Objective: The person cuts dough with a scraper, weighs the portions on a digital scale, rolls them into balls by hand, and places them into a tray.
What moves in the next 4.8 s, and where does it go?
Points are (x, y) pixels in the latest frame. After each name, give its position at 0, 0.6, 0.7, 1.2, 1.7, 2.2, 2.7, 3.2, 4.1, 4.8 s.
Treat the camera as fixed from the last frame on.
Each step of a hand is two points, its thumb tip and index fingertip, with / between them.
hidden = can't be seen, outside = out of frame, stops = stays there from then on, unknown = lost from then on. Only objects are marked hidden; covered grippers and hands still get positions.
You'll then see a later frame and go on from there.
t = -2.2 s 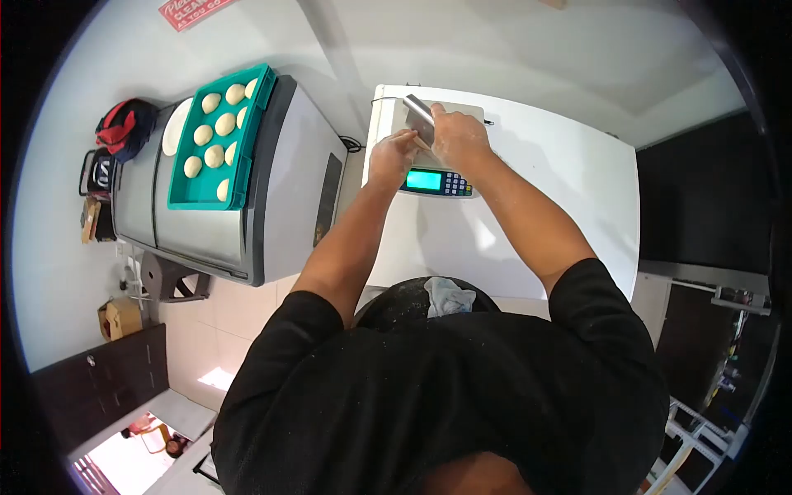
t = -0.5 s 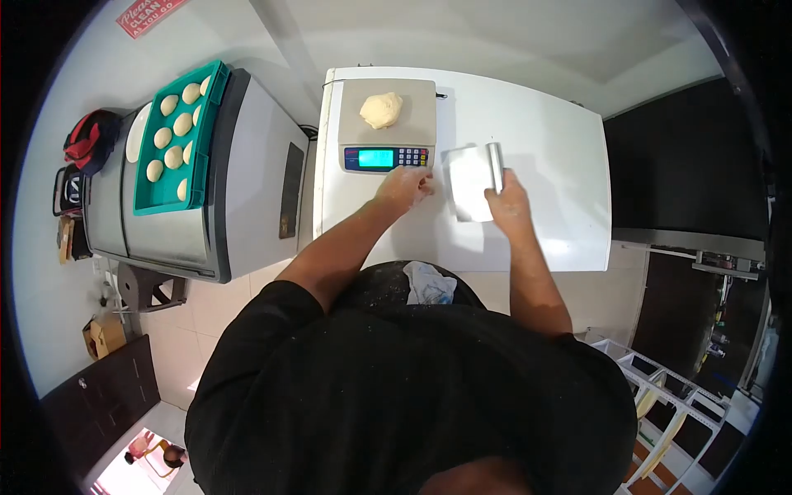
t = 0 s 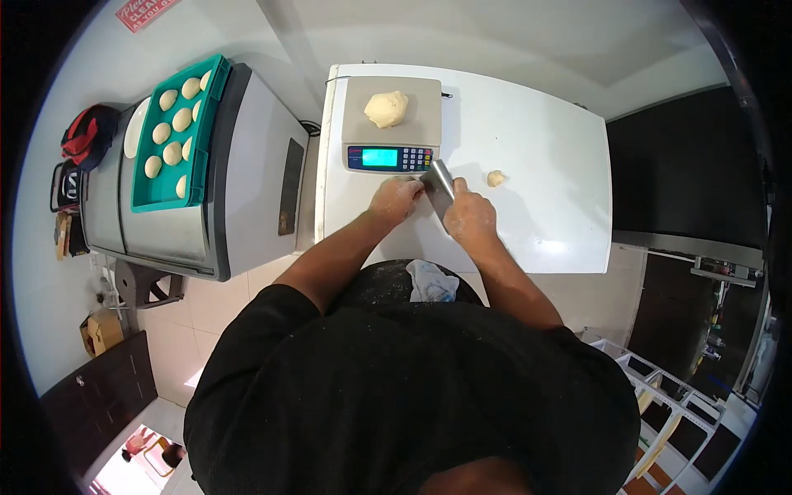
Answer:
metal dough scraper: (439, 192) (450, 197) (463, 192) (478, 186) (445, 216) (472, 193) (470, 200) (476, 199) stops
large dough ball: (386, 109) (386, 109) (386, 109) (386, 109) (386, 109) (392, 104) (380, 99) (436, 156) (317, 138) (221, 148)
left hand: (418, 193)/(420, 190) (369, 118)/(367, 110) (370, 122)/(370, 111) (369, 153)/(377, 137) (365, 133)/(365, 121) (401, 117)/(379, 95) (397, 99)/(378, 92) (452, 128)/(419, 98) (268, 107)/(306, 107) (167, 123)/(210, 131)
right hand: (454, 204)/(457, 191) (470, 206)/(475, 189) (483, 200)/(489, 183) (496, 200)/(499, 186) (466, 222)/(472, 207) (493, 209)/(504, 190) (493, 210)/(504, 191) (459, 123)/(438, 123) (357, 115)/(336, 107) (226, 61)/(213, 52)

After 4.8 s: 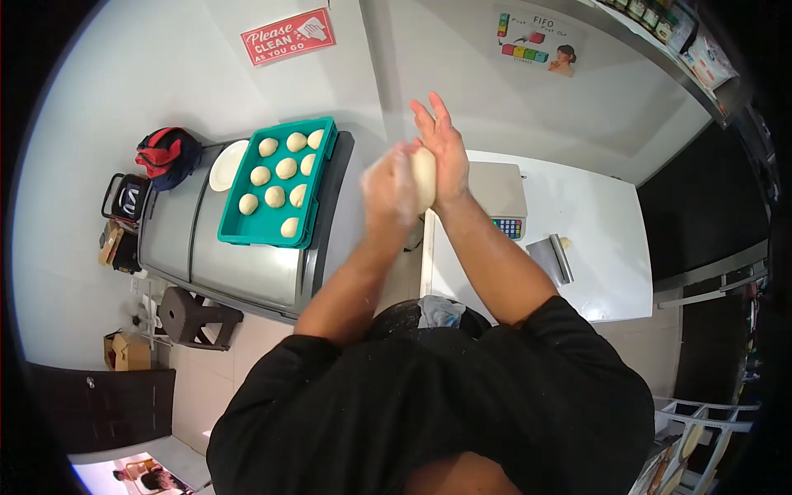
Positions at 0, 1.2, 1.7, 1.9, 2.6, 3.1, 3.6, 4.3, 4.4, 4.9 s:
large dough ball: (422, 178) (434, 154) (416, 138) (395, 140) (348, 199) (328, 218) (322, 226) (167, 225) (169, 226) (185, 213)
left hand: (400, 140)/(412, 163) (408, 141)/(429, 106) (401, 112)/(411, 96) (363, 108)/(363, 97) (300, 231)/(306, 188) (282, 206)/(307, 175) (316, 247)/(300, 216) (143, 242)/(153, 201) (141, 231)/(160, 191) (167, 215)/(186, 194)
right hand: (448, 116)/(426, 105) (487, 128)/(435, 102) (467, 82)/(429, 68) (440, 86)/(413, 74) (379, 154)/(344, 153) (343, 177)/(298, 174) (343, 176)/(305, 185) (176, 193)/(167, 193) (179, 186)/(169, 188) (214, 166)/(223, 162)

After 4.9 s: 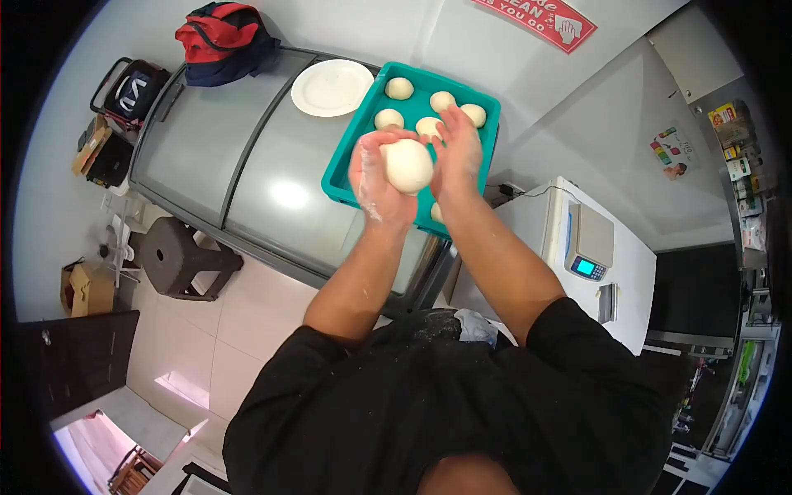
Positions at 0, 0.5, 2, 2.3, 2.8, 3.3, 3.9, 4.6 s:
large dough ball: (407, 166) (406, 164) (379, 171) (355, 183) stops
left hand: (356, 147)/(399, 126) (355, 183)/(364, 123) (317, 183)/(333, 173) (302, 184)/(305, 178) (347, 174)/(338, 159) (538, 257)/(541, 247) (597, 313)/(600, 308) (620, 290)/(622, 290)
right hand: (457, 110)/(443, 103) (446, 123)/(409, 97) (383, 166)/(380, 160) (365, 180)/(370, 172) (391, 174)/(388, 179) (613, 315)/(599, 299) (620, 410)/(616, 400) (613, 311)/(617, 305)

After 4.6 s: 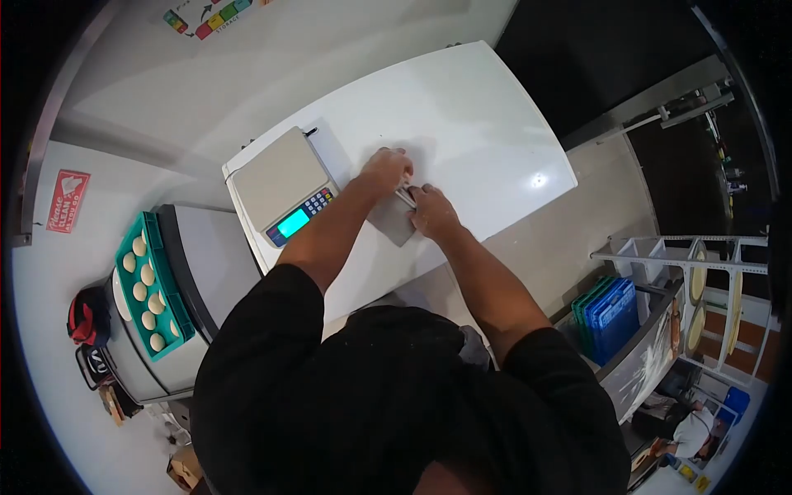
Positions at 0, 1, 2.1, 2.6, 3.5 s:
metal dough scraper: (396, 214) (299, 182) (281, 188) stops
small dough lump: (406, 174) (253, 209) hidden hidden hidden
black power adapter: hidden hidden (207, 187) (236, 174) (131, 247)
left hand: (403, 165)/(408, 162) (299, 310)/(299, 295) (259, 187)/(258, 189) (283, 170)/(274, 176) (203, 224)/(200, 232)
right hand: (410, 207)/(415, 189) (319, 207)/(314, 179) (221, 178)/(210, 175) (219, 170)/(213, 157) (192, 181)/(183, 169)

